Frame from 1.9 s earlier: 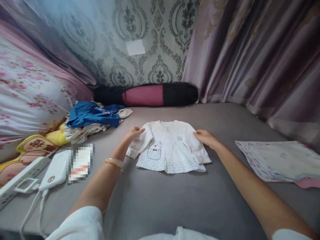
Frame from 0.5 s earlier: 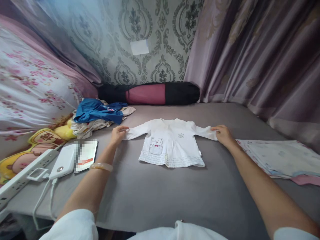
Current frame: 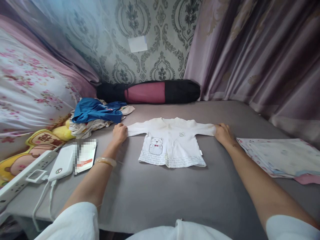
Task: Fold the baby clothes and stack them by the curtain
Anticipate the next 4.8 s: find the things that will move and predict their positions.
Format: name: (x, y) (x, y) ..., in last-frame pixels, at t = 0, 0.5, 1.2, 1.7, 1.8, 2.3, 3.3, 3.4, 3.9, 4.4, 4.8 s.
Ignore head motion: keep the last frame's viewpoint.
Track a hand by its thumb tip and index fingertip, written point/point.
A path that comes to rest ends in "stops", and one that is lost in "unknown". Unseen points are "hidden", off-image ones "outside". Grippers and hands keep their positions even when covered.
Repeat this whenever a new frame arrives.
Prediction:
left hand: (125, 130)/(128, 129) (139, 143)/(139, 144) (144, 150)/(143, 146) (158, 153)/(159, 149) (167, 157)/(167, 154) (171, 162)/(169, 161) (149, 148)/(152, 148) (146, 149)/(149, 148) (143, 149)/(146, 147) (139, 145)/(143, 142) (139, 144)/(143, 141)
right hand: (218, 130)/(214, 127) (202, 143)/(201, 144) (199, 153)/(197, 148) (188, 152)/(184, 151) (179, 155)/(175, 149) (174, 136)/(173, 129) (158, 163)/(152, 155) (152, 157)/(149, 148) (149, 133)/(152, 126) (144, 152)/(146, 142) (139, 174)/(139, 158)

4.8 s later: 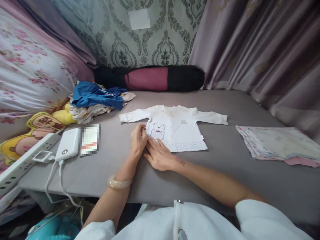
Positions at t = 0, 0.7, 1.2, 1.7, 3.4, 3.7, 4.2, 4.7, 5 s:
left hand: (143, 129)/(146, 126) (170, 131)/(172, 126) (171, 116)/(169, 111) (166, 112)/(164, 110) (195, 120)/(189, 111) (194, 120)/(191, 112) (193, 121)/(191, 111) (192, 121)/(193, 111) (187, 121)/(186, 112)
right hand: (144, 155)/(143, 141) (181, 120)/(177, 116) (181, 124)/(180, 118) (190, 117)/(186, 114) unknown

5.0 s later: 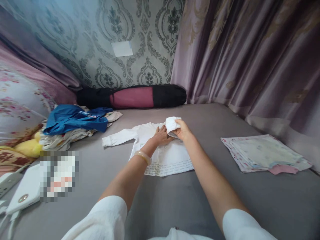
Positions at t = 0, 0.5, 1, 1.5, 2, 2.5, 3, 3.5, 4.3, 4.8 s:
left hand: (174, 138)/(173, 128) (155, 137)/(154, 131) (153, 139)/(150, 125) (152, 139)/(155, 132) (152, 139)/(154, 131) (152, 138)/(154, 130) (155, 136)/(152, 130) (153, 136)/(153, 133) (148, 138)/(150, 130) (147, 137)/(148, 129)
right hand: (174, 121)/(173, 119) (168, 123)/(169, 122) (155, 123)/(154, 124) (155, 130)/(157, 126) (168, 129)/(173, 124) (172, 127)/(177, 122) (170, 128)/(176, 124) (162, 127)/(166, 122) (153, 130)/(156, 125) (151, 130)/(153, 124)

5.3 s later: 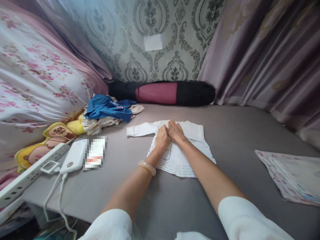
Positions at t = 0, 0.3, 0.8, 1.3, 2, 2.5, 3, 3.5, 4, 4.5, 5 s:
left hand: (166, 131)/(168, 127) (165, 131)/(166, 125) (160, 130)/(160, 123) (150, 128)/(150, 123) (134, 130)/(127, 130) (132, 114)/(130, 115) (158, 109)/(154, 113) (178, 121)/(178, 123) (171, 131)/(167, 126) (175, 131)/(173, 124) (176, 130)/(173, 124)
right hand: (167, 127)/(169, 122) (166, 127)/(168, 122) (162, 129)/(163, 123) (159, 128)/(161, 123) (159, 129)/(161, 123) (160, 129)/(161, 123) (165, 125)/(164, 119) (190, 125)/(181, 124) (185, 130)/(184, 124) (187, 128)/(187, 120) (179, 133)/(178, 127)

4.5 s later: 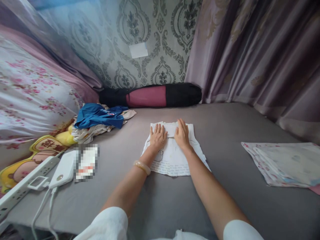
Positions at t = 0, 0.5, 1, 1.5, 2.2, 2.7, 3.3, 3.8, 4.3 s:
left hand: (166, 132)/(164, 126) (167, 131)/(165, 126) (161, 128)/(155, 124) (168, 132)/(163, 126) (164, 132)/(159, 128) (164, 142)/(160, 133) (162, 148)/(160, 140) (159, 161)/(159, 150) (143, 154)/(144, 150)
right hand: (177, 128)/(177, 121) (170, 133)/(170, 128) unknown

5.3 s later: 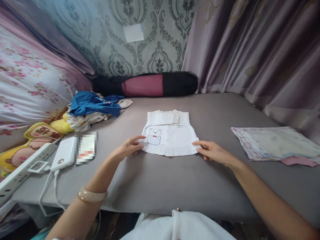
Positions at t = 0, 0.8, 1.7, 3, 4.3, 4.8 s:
white baby shirt with bear print: (169, 133) (169, 122) (168, 117) stops
left hand: (146, 146)/(146, 139) (148, 124)/(149, 122) (154, 113)/(152, 111) (167, 117)/(165, 113) (155, 118)/(151, 114) (167, 118)/(166, 114)
right hand: (195, 149)/(192, 143) (189, 134)/(187, 123) (180, 121)/(182, 113) (168, 118)/(168, 113) (184, 117)/(188, 113) (168, 117)/(168, 113)

